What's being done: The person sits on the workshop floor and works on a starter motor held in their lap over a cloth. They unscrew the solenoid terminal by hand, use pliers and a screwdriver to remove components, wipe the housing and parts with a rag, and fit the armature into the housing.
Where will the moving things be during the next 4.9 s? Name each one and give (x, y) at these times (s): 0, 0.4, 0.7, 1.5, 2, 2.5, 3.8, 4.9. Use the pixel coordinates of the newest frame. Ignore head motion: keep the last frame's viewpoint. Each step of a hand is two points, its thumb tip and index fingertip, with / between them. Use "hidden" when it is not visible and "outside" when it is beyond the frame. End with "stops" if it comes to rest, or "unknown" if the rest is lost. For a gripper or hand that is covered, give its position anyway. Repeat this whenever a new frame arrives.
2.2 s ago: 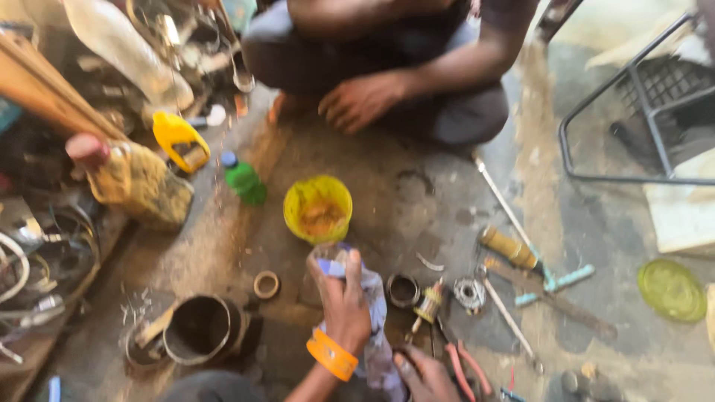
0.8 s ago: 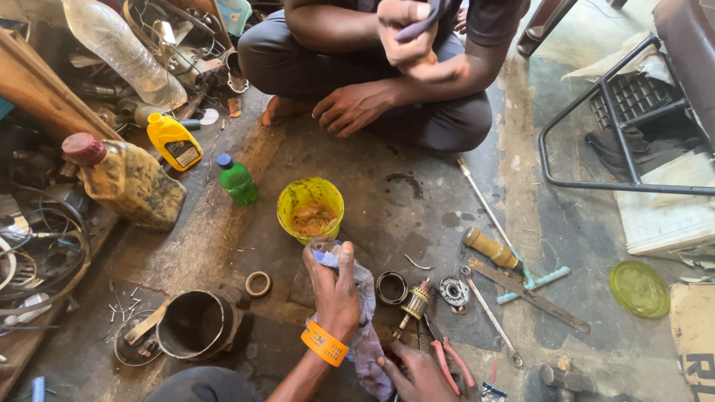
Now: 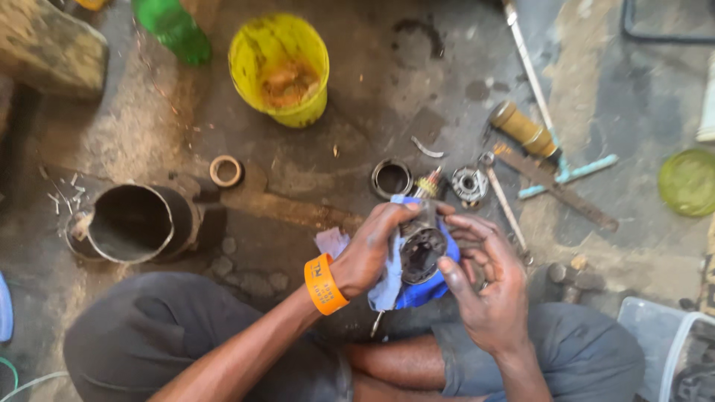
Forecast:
round metal starter end housing: (421, 252) (433, 270) (442, 293) (443, 305) (444, 304) (438, 304) (435, 309) (426, 313)
blue rag: (404, 285) (403, 312) (408, 324) (409, 325) (409, 325) (401, 322) (397, 337) (400, 357)
left hand: (412, 206)/(450, 215) (419, 234)/(442, 231) (434, 287)/(437, 245) (456, 349)/(440, 261) (457, 354)/(441, 260) (449, 354)/(434, 269) (429, 301)/(427, 272) (436, 275)/(447, 231)
right hand: (443, 259)/(453, 220) (437, 274)/(449, 241) (441, 283)/(461, 262) (446, 292)/(478, 276) (450, 294)/(481, 277) (438, 300)/(475, 280) (432, 297)/(468, 277) (422, 295)/(446, 273)

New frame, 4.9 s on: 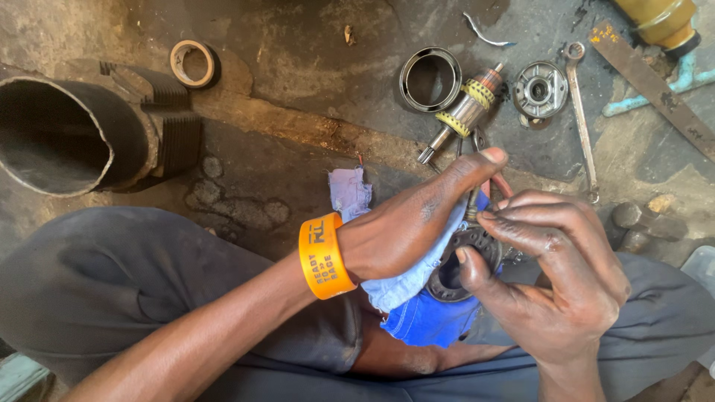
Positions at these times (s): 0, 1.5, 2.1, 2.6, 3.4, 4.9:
round metal starter end housing: (458, 264) (430, 224) (452, 397) outside (446, 336) (356, 187)
blue rag: (420, 307) (446, 289) outside outside outside (371, 242)
left hand: (474, 216)/(499, 161) (378, 108)/(527, 167) (416, 256)/(592, 336) (405, 310)/(590, 384) (393, 196)/(561, 267) (265, 92)/(375, 99)
right hand: (456, 244)/(493, 221) (659, 268)/(673, 270) (598, 264)/outside (604, 261)/outside (612, 261)/outside (491, 132)/(478, 82)

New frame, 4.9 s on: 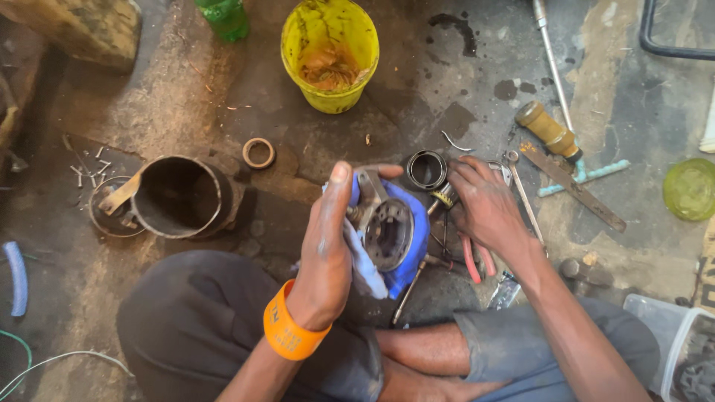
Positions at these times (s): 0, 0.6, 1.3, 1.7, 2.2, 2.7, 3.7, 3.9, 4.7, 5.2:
round metal starter end housing: (387, 232) (395, 230) (423, 252) (424, 239) (445, 249) (456, 255) (454, 280) (454, 290) (454, 304) (452, 300)
blue rag: (398, 272) (419, 269) (404, 291) (422, 282) (437, 291) (435, 304) (436, 310) (440, 323) (433, 344) (438, 341)
armature with yellow bands: (449, 193) (450, 200) (444, 197) (453, 192) (613, 234) (511, 257) (495, 273) (503, 276) (498, 286) (492, 278)
left hand: (335, 168)/(395, 176) (355, 162)/(420, 178) (377, 176)/(428, 199) (425, 239)/(420, 207) (434, 245)/(422, 197) (446, 248)/(444, 197) (458, 243)/(457, 227) (469, 254)/(459, 238) (463, 261)/(481, 268) (456, 255)/(471, 262)
right hand: (462, 209)/(449, 173) (451, 212)/(444, 177) (449, 206)/(445, 175) (443, 210)/(454, 177) (608, 260)/(602, 203) (514, 289)/(535, 236) (515, 330)/(530, 267) (516, 334)/(527, 263) (505, 336)/(522, 272) (485, 328)/(516, 267)

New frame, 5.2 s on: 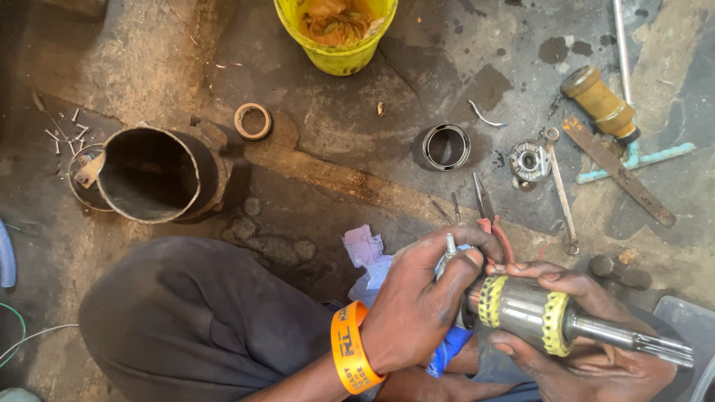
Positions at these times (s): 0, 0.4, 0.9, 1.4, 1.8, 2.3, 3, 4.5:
round metal starter end housing: (465, 304) (462, 297) (459, 291) (454, 283) (445, 278) (461, 296) (452, 287) (432, 231)
blue rag: (445, 348) (448, 342) (446, 336) (439, 335) (424, 339) (439, 347) (448, 348) (450, 246)
armature with yellow bands: (523, 312) (518, 306) (510, 288) (504, 283) (490, 279) (513, 301) (636, 306) (455, 197)
left hand: (474, 254)/(491, 261) (464, 247)/(482, 258) (459, 245)/(479, 247) (450, 243)/(472, 241) (434, 236)/(462, 232) (448, 258)/(478, 240) (436, 237)/(488, 251) (423, 205)/(452, 187)
right hand: (499, 332)/(543, 272) (489, 323)/(539, 274) (486, 304)/(530, 265) (480, 298)/(519, 257) (467, 296)/(504, 253) (487, 313)/(537, 270) (691, 317)/(617, 255) (460, 200)/(473, 178)

